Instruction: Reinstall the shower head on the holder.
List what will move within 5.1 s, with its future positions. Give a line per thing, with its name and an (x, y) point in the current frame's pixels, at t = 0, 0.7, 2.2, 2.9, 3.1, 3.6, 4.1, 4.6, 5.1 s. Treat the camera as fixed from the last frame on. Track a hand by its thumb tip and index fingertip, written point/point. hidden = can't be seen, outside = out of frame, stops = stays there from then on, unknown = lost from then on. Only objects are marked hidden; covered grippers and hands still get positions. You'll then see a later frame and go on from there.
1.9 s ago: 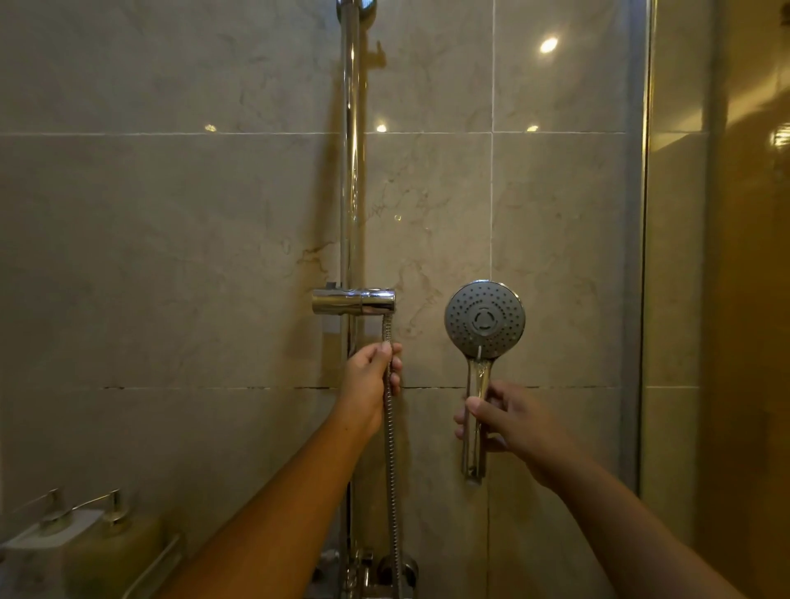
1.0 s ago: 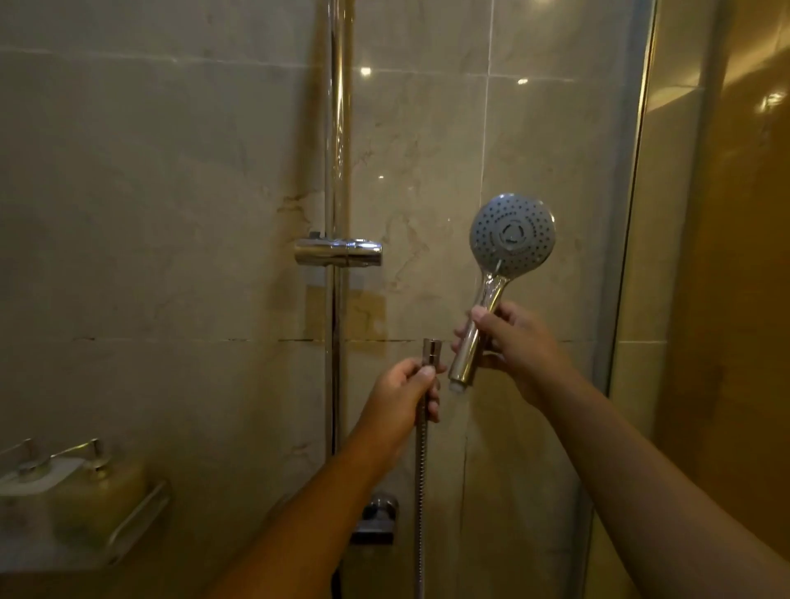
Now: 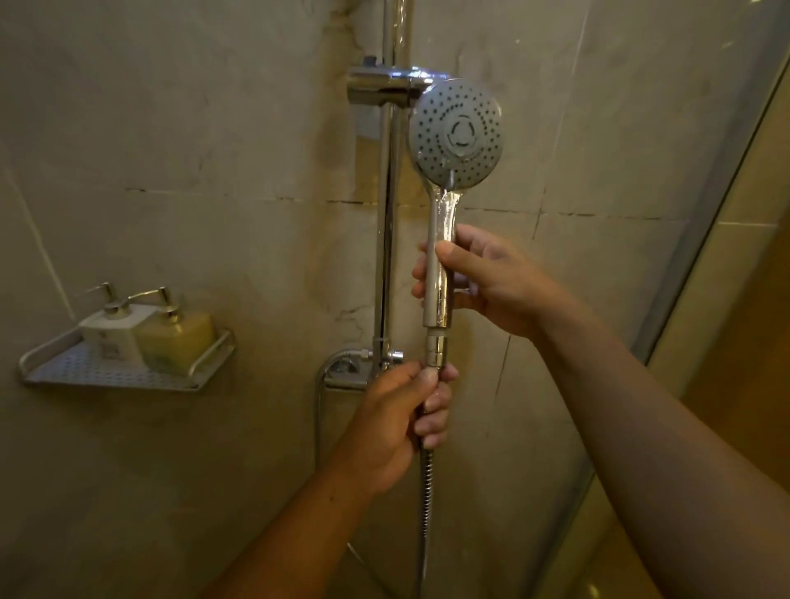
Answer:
chrome handheld shower head: (448, 183) (434, 228) (395, 264) (403, 271) (402, 270) (428, 284) (425, 281) (410, 269) (424, 288)
flexible metal shower hose: (427, 506) (384, 563) (375, 534) (384, 536) stops
left hand: (438, 374)/(459, 377) (397, 392)/(425, 400) (388, 421)/(404, 425) (403, 423)/(416, 431) (401, 423)/(417, 430) (413, 427)/(424, 439) (412, 428)/(425, 437) (406, 423)/(422, 433) (413, 423)/(420, 439)
right hand: (435, 249)/(420, 250) (408, 293)/(401, 284) (388, 297)/(354, 304) (401, 304)/(373, 316) (406, 314)/(375, 318) (395, 309)/(405, 334) (401, 319)/(411, 323) (411, 315)/(381, 312) (383, 323)/(417, 333)

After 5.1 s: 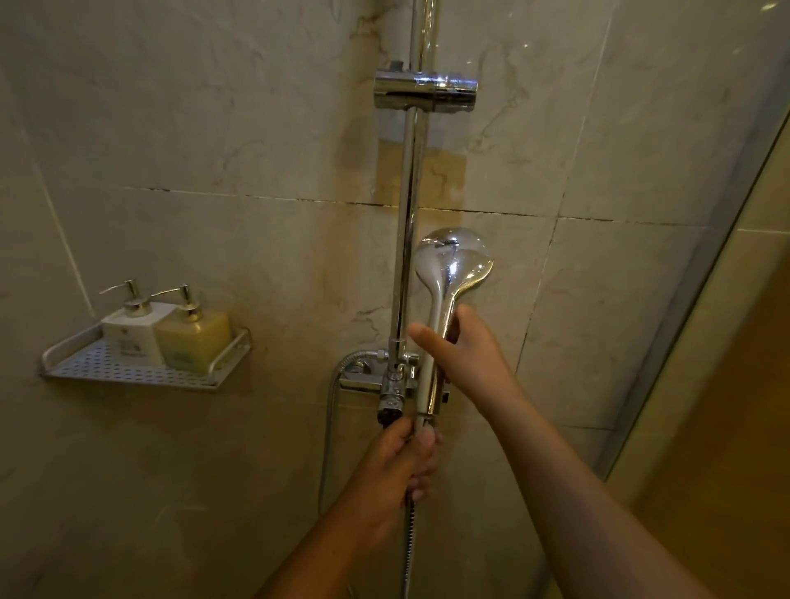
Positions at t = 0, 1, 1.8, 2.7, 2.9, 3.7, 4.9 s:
chrome handheld shower head: (447, 291) (431, 276) (436, 284) (439, 278) (468, 264) (470, 289) (519, 343)
flexible metal shower hose: (410, 537) (411, 527) (412, 525) (406, 522) (415, 527) (419, 529) (448, 578)
left hand: (436, 425)/(441, 441) (429, 420)/(437, 431) (439, 416)/(440, 432) (429, 408)/(435, 434) (435, 412)/(449, 437) (444, 430)/(474, 438) (502, 467)/(495, 494)
right hand: (406, 325)/(440, 335) (421, 308)/(406, 325) (415, 314)/(424, 333) (413, 317)/(415, 327) (434, 322)/(389, 310) (446, 350)/(422, 341) (554, 332)/(500, 362)

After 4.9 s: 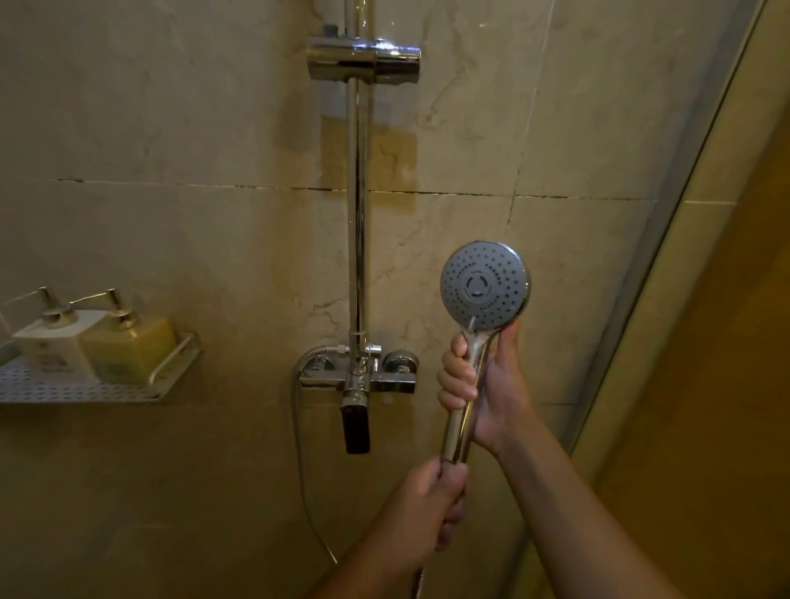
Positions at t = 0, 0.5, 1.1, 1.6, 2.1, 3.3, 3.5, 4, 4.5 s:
chrome handheld shower head: (479, 329) (487, 379) (617, 436) (657, 439) (674, 442) (677, 443) (680, 441) (679, 437) (671, 430)
flexible metal shower hose: (418, 580) outside outside outside outside outside outside outside outside
left hand: (468, 458)/(462, 486) (358, 424)/(363, 437) (356, 396)/(358, 427) (357, 395)/(354, 427) (360, 400)/(353, 418) (361, 403)/(354, 417) (362, 403)/(354, 418) (365, 414)/(355, 422) (368, 430)/(362, 431)
right hand: (514, 314)/(461, 350) (508, 365)/(468, 397) (614, 443)/(596, 475) (652, 442)/(629, 467) (671, 448)/(644, 472) (676, 449)/(646, 465) (681, 446)/(650, 468) (681, 443)/(650, 463) (671, 437)/(642, 457)

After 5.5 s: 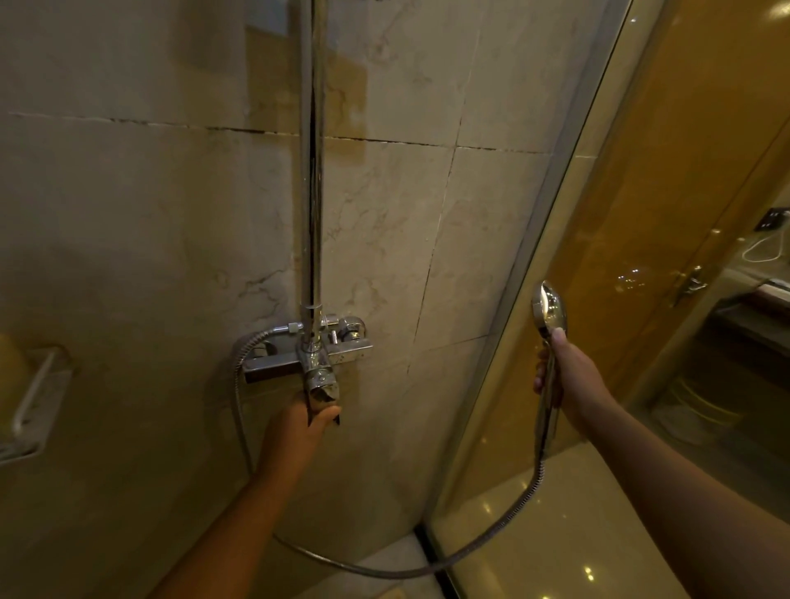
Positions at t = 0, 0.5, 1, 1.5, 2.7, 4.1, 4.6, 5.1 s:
chrome handheld shower head: (551, 330) (513, 336) (479, 318) (463, 263) (455, 96) outside outside outside
flexible metal shower hose: (393, 574) (387, 581) (422, 560) (466, 488) (425, 387) (384, 225) (379, 249) (383, 289)
left hand: (336, 406)/(326, 404) (336, 405)/(326, 403) (397, 446)/(394, 444) (437, 378)/(427, 349) (427, 266)/(415, 253) (372, 184)/(371, 177) (364, 207)/(363, 203) (388, 242)/(380, 227)
right hand: (553, 333)/(534, 354) (493, 360)/(499, 364) (441, 332)/(427, 314) (420, 301)/(385, 289) (412, 204)/(409, 181) outside outside (416, 23)/outside

